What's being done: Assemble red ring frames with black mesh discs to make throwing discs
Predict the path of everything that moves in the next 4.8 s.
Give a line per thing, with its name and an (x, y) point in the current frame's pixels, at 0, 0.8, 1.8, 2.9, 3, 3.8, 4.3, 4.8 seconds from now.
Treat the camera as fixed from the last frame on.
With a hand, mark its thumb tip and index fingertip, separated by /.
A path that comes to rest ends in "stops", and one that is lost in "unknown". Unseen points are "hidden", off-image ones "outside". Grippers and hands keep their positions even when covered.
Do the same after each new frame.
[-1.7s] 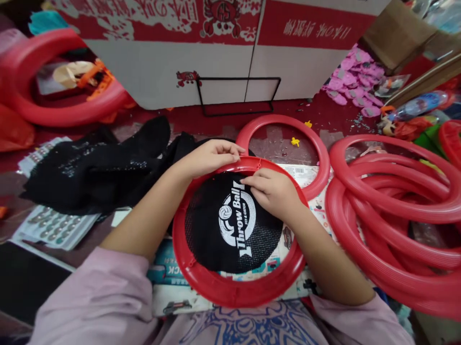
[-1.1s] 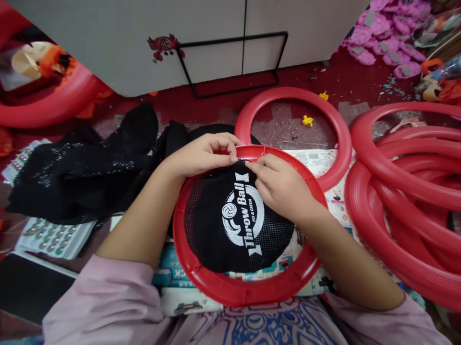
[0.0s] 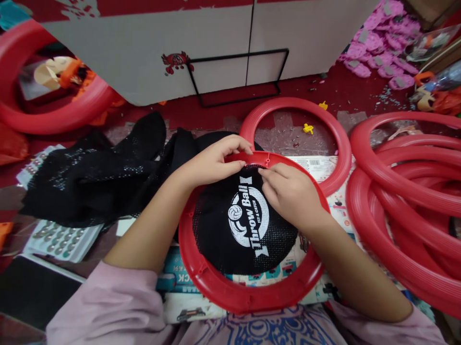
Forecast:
red plastic ring frame: (254, 232) (254, 230) (250, 245) (261, 238) stops
black mesh disc with Throw Ball logo: (245, 219) (249, 218) (245, 224) (246, 229) (247, 228) (247, 225) (250, 223) (250, 221)
left hand: (244, 165)/(250, 159) (247, 169)/(262, 169) (234, 177)/(245, 174) (247, 177)/(246, 176) (247, 177)/(245, 176) (244, 169)/(250, 166) (247, 176)/(263, 173) (246, 176)/(267, 169)
right hand: (265, 179)/(256, 175) (273, 169)/(264, 168) (263, 177)/(256, 177) (263, 184)/(251, 178) (263, 184)/(252, 176) (266, 189)/(256, 181) (278, 178)/(267, 172) (278, 173)/(267, 169)

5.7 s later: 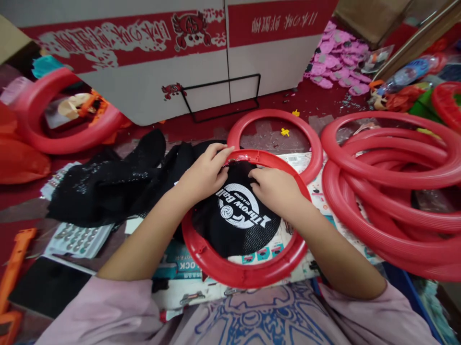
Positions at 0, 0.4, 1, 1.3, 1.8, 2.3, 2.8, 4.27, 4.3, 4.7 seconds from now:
black mesh disc with Throw Ball logo: (236, 208) (237, 217) (238, 213) (238, 213) (238, 214) (241, 210) (240, 209) (243, 215) stops
left hand: (226, 169)/(234, 149) (230, 169)/(231, 169) (232, 166)/(230, 168) (231, 165)/(230, 168) (230, 165)/(233, 164) (234, 172)/(248, 168) (235, 172)/(247, 167) (244, 164)/(240, 167) (244, 164)/(240, 167) (241, 165)/(240, 168)
right hand: (256, 180)/(250, 180) (249, 180)/(237, 174) (249, 177)/(238, 167) (249, 177)/(238, 168) (251, 178)/(244, 174) (256, 168)/(250, 167) (256, 168)/(252, 167) (257, 173)/(250, 172) stops

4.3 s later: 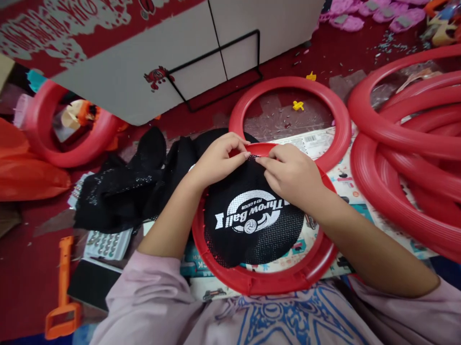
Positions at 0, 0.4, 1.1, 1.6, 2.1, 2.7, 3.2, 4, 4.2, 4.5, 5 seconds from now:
red plastic ring frame: (264, 218) (264, 217) (261, 216) (262, 216) (260, 217) (261, 227) (261, 222) (252, 222) (252, 221) stops
black mesh disc with Throw Ball logo: (254, 213) (253, 211) (248, 211) (249, 209) (248, 210) (248, 220) (249, 217) (239, 219) stops
left hand: (249, 154)/(245, 158) (246, 156)/(245, 159) (249, 154)/(256, 154) (251, 151)/(250, 155) (251, 155)/(250, 154) (247, 163)/(250, 160) (248, 156)/(248, 160) (247, 158)/(250, 158) (246, 159)/(248, 158) (244, 154)/(243, 157) (242, 152)/(242, 156)

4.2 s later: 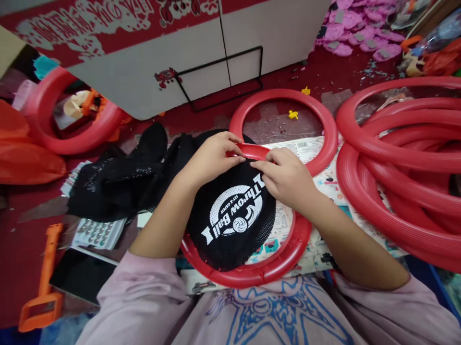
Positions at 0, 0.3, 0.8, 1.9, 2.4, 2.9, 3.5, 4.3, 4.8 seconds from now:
red plastic ring frame: (246, 216) (246, 215) (248, 215) (248, 216) (247, 216) (254, 226) (248, 224) stops
black mesh disc with Throw Ball logo: (233, 213) (233, 212) (234, 212) (235, 212) (234, 211) (242, 227) (245, 224) (244, 220) (244, 220)
left hand: (244, 158)/(245, 157) (242, 154)/(241, 156) (240, 152)/(240, 156) (250, 164)/(260, 158) (243, 157)/(253, 144) (226, 177)/(222, 157) (240, 169)/(236, 166) (232, 157)/(229, 161) (233, 158)/(229, 165)
right hand: (263, 167)/(252, 166) (265, 166)/(254, 163) (264, 166)/(256, 162) (272, 162)/(263, 159) (269, 185)/(266, 186) (259, 196)/(267, 190) (266, 185)/(249, 182) (266, 180)/(252, 173) (270, 174)/(259, 168)

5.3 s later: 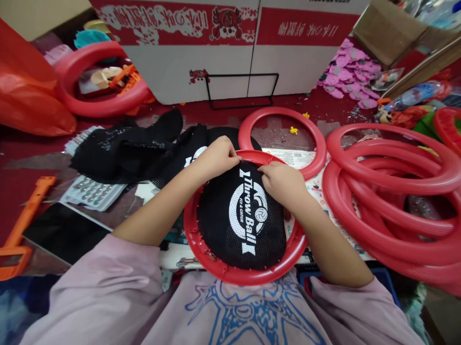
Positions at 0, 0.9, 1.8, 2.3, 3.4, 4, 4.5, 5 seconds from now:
red plastic ring frame: (246, 218) (264, 228) (253, 225) (252, 225) (252, 225) (258, 225) (263, 223) (262, 221)
black mesh disc with Throw Ball logo: (242, 213) (262, 228) (256, 226) (255, 225) (256, 225) (259, 227) (263, 224) (263, 223)
left hand: (237, 159)/(233, 164) (231, 167)/(226, 175) (234, 179)/(233, 180) (239, 183)/(235, 179) (232, 172)/(228, 177) (238, 170)/(235, 169) (249, 170)/(244, 172) (248, 165)/(242, 170)
right hand: (265, 173)/(258, 172) (255, 190)/(249, 190) (262, 182)/(249, 178) (263, 182)/(249, 178) (259, 181)/(248, 175) (260, 188)/(251, 185) (265, 176)/(259, 178) (265, 175)/(257, 176)

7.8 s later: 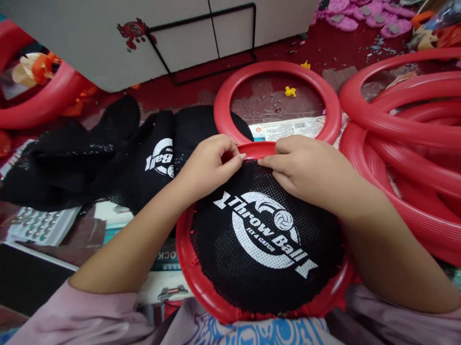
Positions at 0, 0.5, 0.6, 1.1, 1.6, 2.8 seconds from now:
red plastic ring frame: (265, 233) (261, 233) (260, 234) (258, 242) (257, 245) (254, 240)
black mesh disc with Throw Ball logo: (265, 234) (262, 237) (261, 238) (259, 240) (258, 242) (253, 239)
left hand: (243, 156)/(235, 164) (254, 163)/(258, 162) (253, 164)/(258, 165) (245, 154)/(242, 161) (242, 160)/(243, 166) (238, 159)/(240, 159)
right hand: (274, 166)/(264, 167) (271, 164)/(249, 161) (272, 162)/(253, 155) (265, 157)/(255, 159) (267, 158)/(254, 155) (271, 168)/(269, 175)

